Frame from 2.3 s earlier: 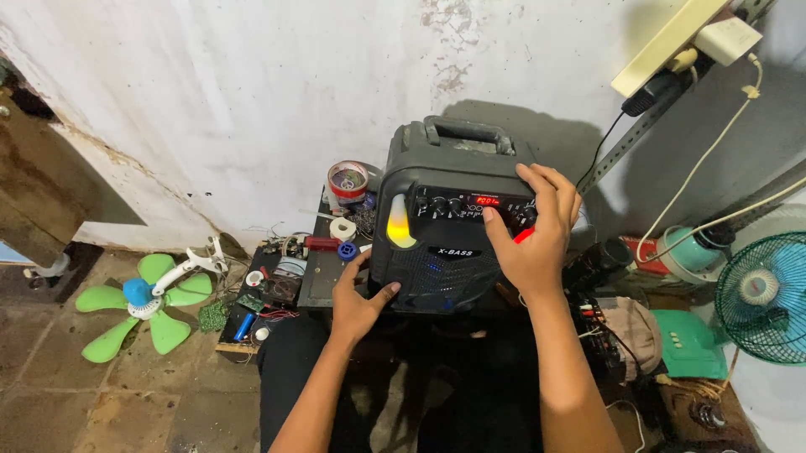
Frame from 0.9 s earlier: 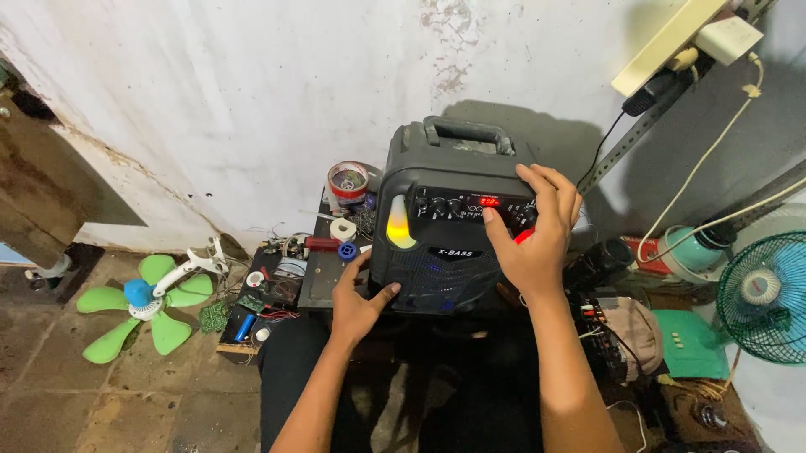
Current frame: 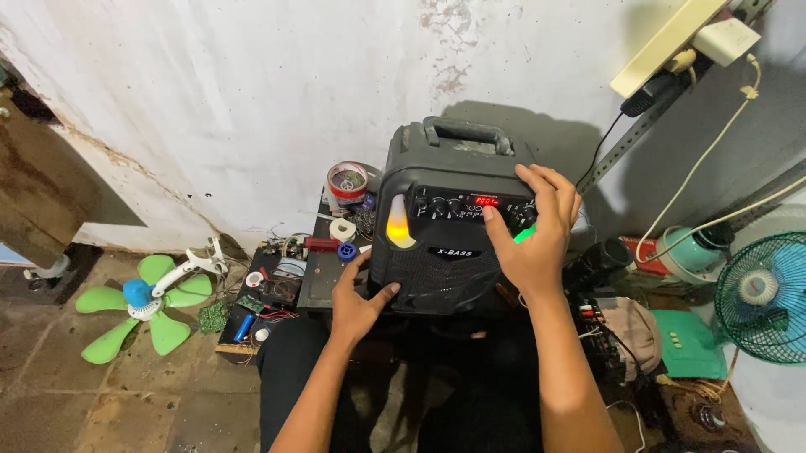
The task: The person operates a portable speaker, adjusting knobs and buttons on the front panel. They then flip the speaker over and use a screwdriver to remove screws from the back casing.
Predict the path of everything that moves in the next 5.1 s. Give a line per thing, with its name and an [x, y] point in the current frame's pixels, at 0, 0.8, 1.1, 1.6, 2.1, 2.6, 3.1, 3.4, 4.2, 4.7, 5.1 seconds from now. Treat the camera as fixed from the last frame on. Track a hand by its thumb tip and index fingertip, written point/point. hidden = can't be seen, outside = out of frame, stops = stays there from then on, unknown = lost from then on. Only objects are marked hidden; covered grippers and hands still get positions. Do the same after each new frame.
right hand: [487, 205]/[516, 171] [486, 206]/[516, 171] [487, 206]/[516, 171] [473, 208]/[515, 170] stops

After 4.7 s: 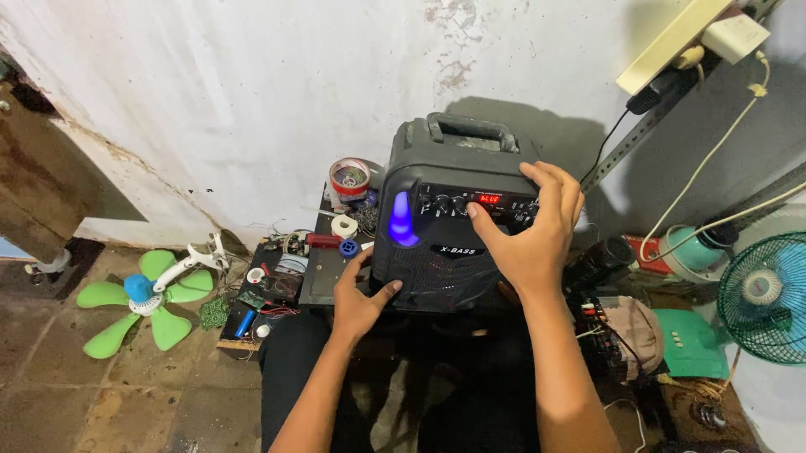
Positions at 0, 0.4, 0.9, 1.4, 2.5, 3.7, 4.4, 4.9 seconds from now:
right hand: [472, 206]/[522, 168] [473, 205]/[521, 169] [472, 205]/[521, 170] [472, 207]/[521, 171] [524, 219]/[536, 211] [529, 222]/[532, 212] [472, 208]/[531, 164] [468, 207]/[527, 170]

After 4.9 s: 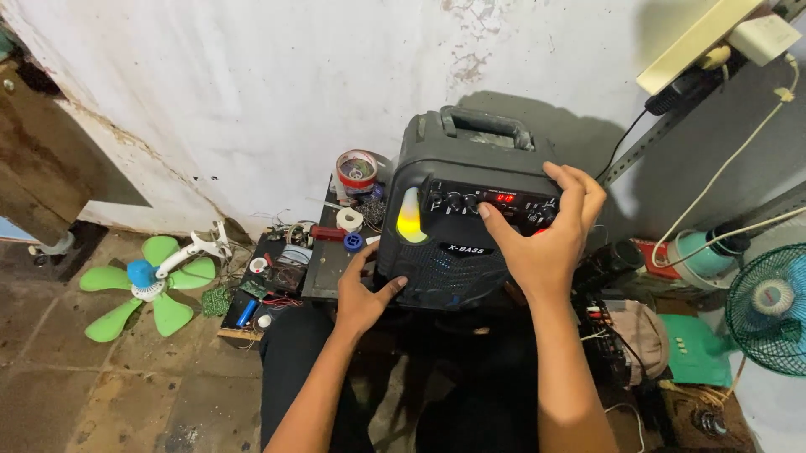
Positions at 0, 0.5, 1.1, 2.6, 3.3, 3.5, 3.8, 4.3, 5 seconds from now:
black portable X-BASS speaker: [470, 214] [470, 214] [471, 215] [470, 196] [471, 197] [472, 201] [473, 209] stops
left hand: [407, 278]/[380, 243] [403, 277]/[380, 245] [402, 279]/[380, 254] [406, 246]/[395, 235] [406, 245]/[395, 236] [403, 250]/[394, 239] [402, 262]/[394, 248] [401, 270]/[391, 250] [402, 271]/[390, 251]
right hand: [482, 203]/[546, 167] [488, 209]/[551, 165] [468, 287]/[493, 257] [484, 259]/[496, 247] [485, 258]/[496, 246] [486, 261]/[497, 249] [478, 273]/[495, 256] [478, 279]/[497, 259] [531, 248]/[561, 245]

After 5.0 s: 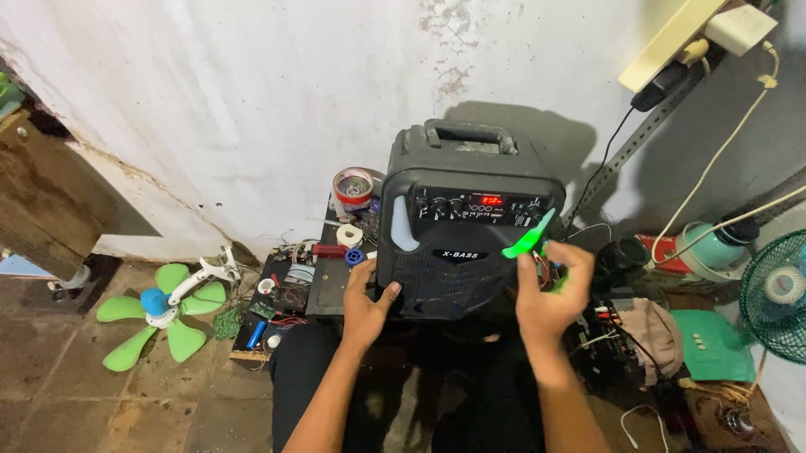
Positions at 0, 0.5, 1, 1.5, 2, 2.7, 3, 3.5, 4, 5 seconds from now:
black portable X-BASS speaker: [465, 223] [464, 222] [464, 224] [464, 224] [464, 224] [465, 225] [465, 224] [459, 220] [456, 227] [466, 324]
left hand: [397, 283]/[386, 264] [396, 281]/[385, 263] [397, 281]/[385, 263] [397, 281]/[385, 263] [396, 282]/[385, 263] [398, 283]/[384, 259] [397, 277]/[369, 241] [467, 179]/[440, 144] [368, 234]/[385, 218] [393, 286]/[396, 263]
right hand: [520, 251]/[549, 247] [529, 202]/[537, 214] [533, 208]/[537, 214] [529, 214]/[541, 219] [525, 214]/[543, 218] [565, 212]/[561, 219] [533, 249]/[518, 252] [545, 261]/[529, 260] [557, 297]/[538, 292] [490, 280]/[469, 274]

